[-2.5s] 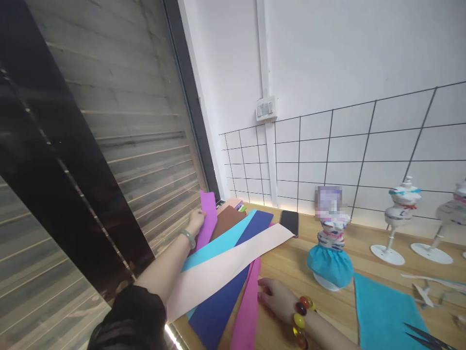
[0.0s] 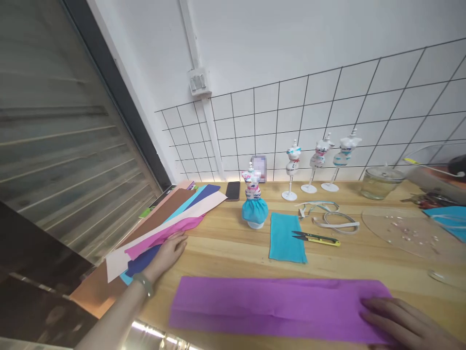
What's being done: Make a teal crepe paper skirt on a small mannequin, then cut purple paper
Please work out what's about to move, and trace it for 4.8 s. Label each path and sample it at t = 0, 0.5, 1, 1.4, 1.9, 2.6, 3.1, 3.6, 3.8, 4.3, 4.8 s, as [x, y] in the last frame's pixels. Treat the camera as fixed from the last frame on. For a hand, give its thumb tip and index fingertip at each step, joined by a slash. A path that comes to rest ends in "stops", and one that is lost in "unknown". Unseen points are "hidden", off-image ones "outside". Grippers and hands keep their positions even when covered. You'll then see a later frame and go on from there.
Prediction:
bright pink crepe paper: [166, 234] [190, 253] stops
purple crepe paper: [287, 300] [283, 307] [287, 309] [286, 312] [293, 286] [282, 251] [280, 272] [282, 289] [285, 290] [286, 284] [291, 279]
left hand: [189, 244]/[191, 237] [223, 307]/[228, 276] [223, 306]/[230, 283] [221, 295]/[220, 285] [223, 265]/[219, 264] [227, 240]/[228, 239] [214, 281]/[220, 285] [215, 303]/[220, 278] [217, 263]/[220, 248] [215, 247]/[218, 250] [196, 259]/[205, 254]

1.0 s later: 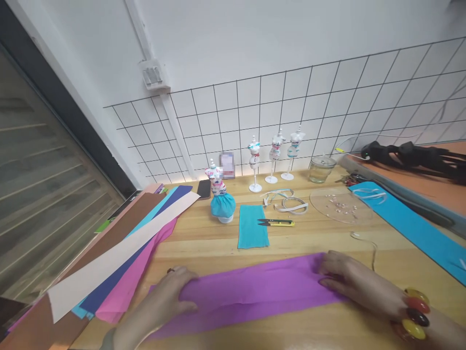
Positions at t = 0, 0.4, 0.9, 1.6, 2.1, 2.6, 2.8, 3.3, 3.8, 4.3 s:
purple crepe paper: [251, 293] [252, 295] [256, 270] [247, 240] [246, 260] [247, 276] [250, 275] [250, 270] [251, 265] [246, 250]
left hand: [192, 308]/[199, 283] [191, 297]/[191, 287] [192, 267]/[188, 266] [196, 240]/[197, 238] [182, 285]/[191, 287] [184, 307]/[190, 280] [185, 265]/[189, 249] [183, 249]/[187, 252] [159, 267]/[169, 260] [176, 243]/[180, 239]
right hand: [321, 281]/[318, 284] [316, 267]/[309, 266] [316, 255]/[318, 259] [308, 239]/[301, 237] [332, 284]/[315, 271] [334, 282]/[322, 268] [317, 249]/[308, 239] [315, 245]/[317, 253] [336, 258]/[327, 247] [317, 235]/[315, 237]

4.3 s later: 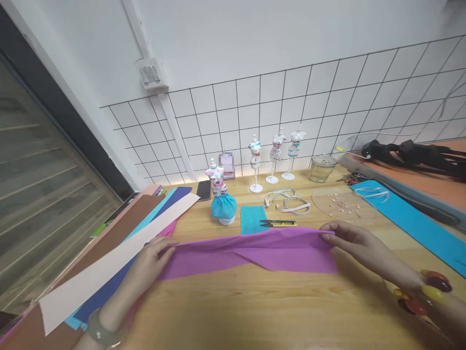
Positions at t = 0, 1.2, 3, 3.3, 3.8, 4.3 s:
purple crepe paper: [249, 254] [245, 244] [256, 284] [259, 265] [247, 269] [244, 270]
left hand: [176, 247]/[180, 243] [176, 254]/[186, 247] [191, 245]/[190, 248] [205, 240]/[207, 227] [233, 325]/[240, 279] [239, 318]/[250, 289]
right hand: [323, 237]/[321, 239] [328, 256]/[315, 250] unknown

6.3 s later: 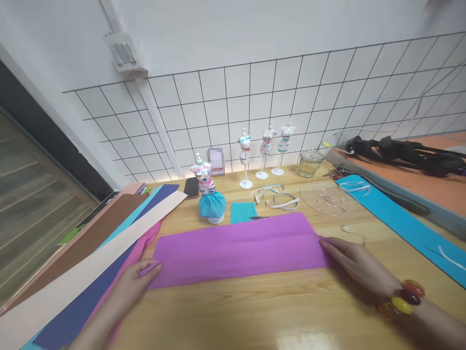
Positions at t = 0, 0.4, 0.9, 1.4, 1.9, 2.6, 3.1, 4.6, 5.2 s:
purple crepe paper: [239, 250] [238, 250] [239, 252] [243, 258] [240, 260] [241, 254] stops
left hand: [166, 263]/[167, 263] [164, 260]/[165, 259] [164, 264]/[166, 263] [158, 268]/[154, 275] [154, 269]/[149, 255] [157, 265]/[149, 257] [236, 309]/[232, 267] [173, 313]/[167, 278] [231, 319]/[223, 273]
right hand: [323, 246]/[313, 245] [314, 243]/[314, 250] [312, 242]/[314, 248] unknown

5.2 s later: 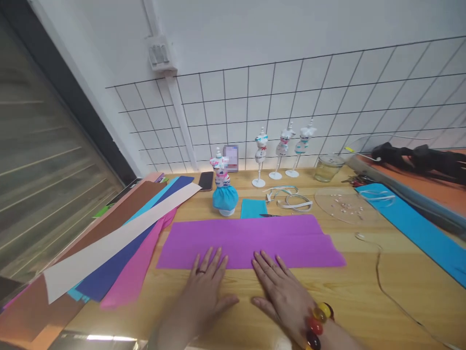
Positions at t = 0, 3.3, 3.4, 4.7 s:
right hand: [254, 299]/[250, 262] [279, 214]/[279, 211] [278, 216]/[276, 212] unknown

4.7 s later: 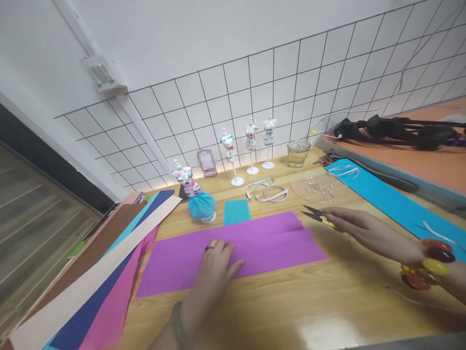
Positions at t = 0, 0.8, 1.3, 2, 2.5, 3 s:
yellow and black thread snips: hidden [346, 251] [335, 255] [331, 250] [345, 249] [331, 242]
left hand: [242, 261]/[237, 248] [250, 224]/[250, 221] [242, 221]/[238, 223] [254, 224]/[250, 224] [267, 234]/[263, 237] [265, 234]/[263, 236]

